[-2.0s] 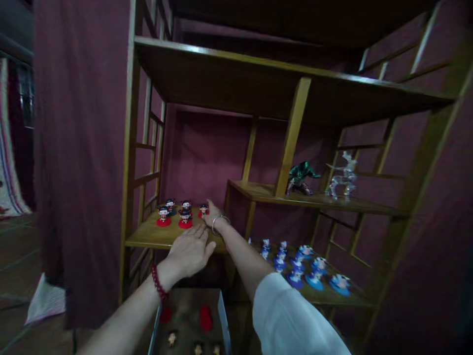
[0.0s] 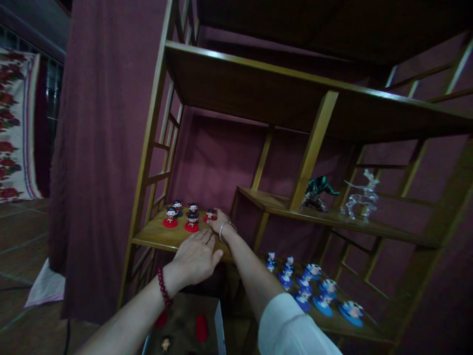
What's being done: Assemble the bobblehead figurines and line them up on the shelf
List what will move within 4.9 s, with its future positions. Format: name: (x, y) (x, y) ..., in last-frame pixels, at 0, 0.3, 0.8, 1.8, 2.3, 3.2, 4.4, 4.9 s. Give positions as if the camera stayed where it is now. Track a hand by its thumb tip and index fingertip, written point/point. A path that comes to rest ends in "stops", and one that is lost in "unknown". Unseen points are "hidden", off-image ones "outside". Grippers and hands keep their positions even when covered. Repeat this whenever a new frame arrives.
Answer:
right hand: (207, 222)/(212, 208) (206, 222)/(211, 208) (206, 222)/(211, 206) (208, 207)/(211, 195) (196, 204)/(196, 197) (190, 211)/(188, 200) (193, 213)/(190, 205) (193, 213)/(193, 208)

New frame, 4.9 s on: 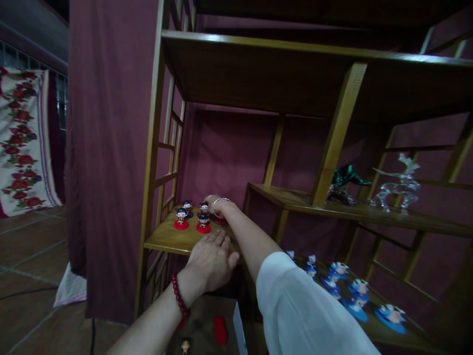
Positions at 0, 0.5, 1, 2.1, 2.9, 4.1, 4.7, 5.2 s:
right hand: (203, 214)/(203, 208) (204, 214)/(201, 207) (215, 208)/(213, 199) (232, 229)/(226, 223) (224, 223)/(219, 216) (203, 211)/(203, 200) (203, 213)/(201, 205) (203, 212)/(200, 205)

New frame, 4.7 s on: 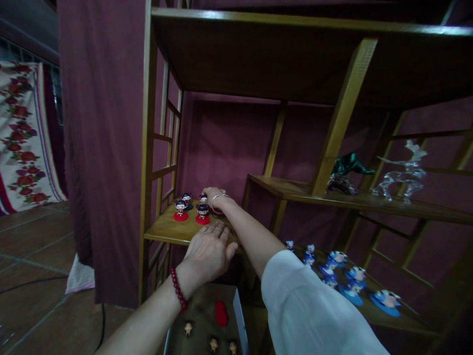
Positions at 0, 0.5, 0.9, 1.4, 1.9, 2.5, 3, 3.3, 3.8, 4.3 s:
small black-haired figurine on red base: hidden hidden (220, 207) (220, 207) (220, 207) (220, 207) (219, 208) (217, 204) (208, 201) (201, 201)
white-faced figurine with hair buns on red base: (203, 200) (204, 201) (209, 195) (216, 186) (224, 196) (233, 208) stops
right hand: (203, 204)/(202, 197) (203, 204)/(201, 197) (208, 199)/(206, 190) (216, 187)/(216, 179) unknown

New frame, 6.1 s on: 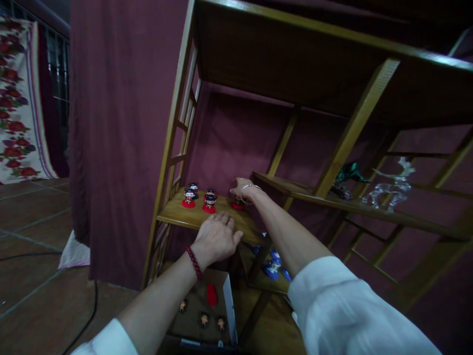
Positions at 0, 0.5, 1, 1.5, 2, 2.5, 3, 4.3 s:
white-faced figurine with hair buns on red base: (237, 201) (237, 201) (233, 200) (228, 200) stops
left hand: (243, 231)/(234, 220) (242, 231)/(234, 220) (243, 232)/(235, 220) (243, 232)/(235, 220) (243, 232)/(235, 219) (243, 232)/(236, 220) (244, 232)/(235, 220) (236, 247)/(237, 231)
right hand: (231, 192)/(233, 184) (234, 204)/(239, 194) (232, 203)/(235, 195) (227, 200)/(228, 193) (226, 202)/(230, 190) (225, 202)/(232, 188) (225, 202)/(231, 191) (242, 223)/(233, 217)

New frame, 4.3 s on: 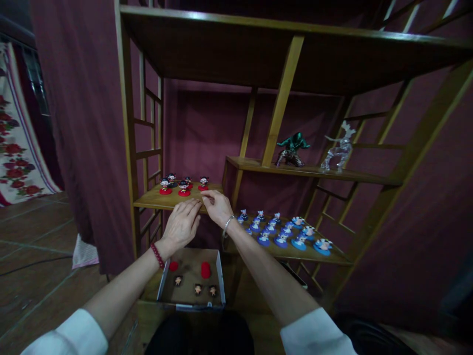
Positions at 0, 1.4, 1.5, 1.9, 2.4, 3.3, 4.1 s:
left hand: (199, 217)/(203, 205) (199, 199)/(194, 195) (199, 198)/(194, 194) (198, 198)/(193, 195) (195, 200)/(193, 196) (180, 211)/(181, 201) (184, 253)/(192, 233)
right hand: (206, 198)/(199, 194) (208, 203)/(201, 203) (208, 203)/(202, 203) (209, 203)/(202, 203) (209, 203)/(202, 203) (207, 205)/(200, 206) (197, 241)/(187, 238)

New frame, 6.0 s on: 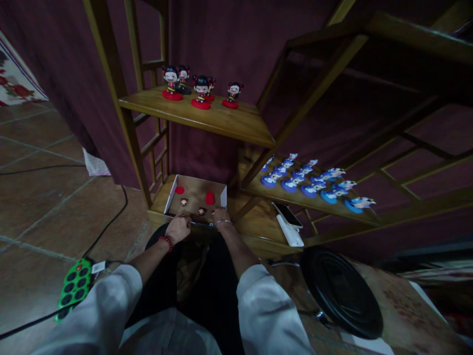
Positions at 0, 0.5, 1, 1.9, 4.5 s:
left hand: (188, 224)/(192, 224) (189, 220)/(194, 218) (191, 220)/(195, 219) (192, 221)/(196, 221) (212, 204)/(214, 199)
right hand: (213, 217)/(213, 212) (215, 213)/(213, 213) (208, 215)/(207, 211) (201, 211)/(204, 211) (217, 206)/(217, 201)

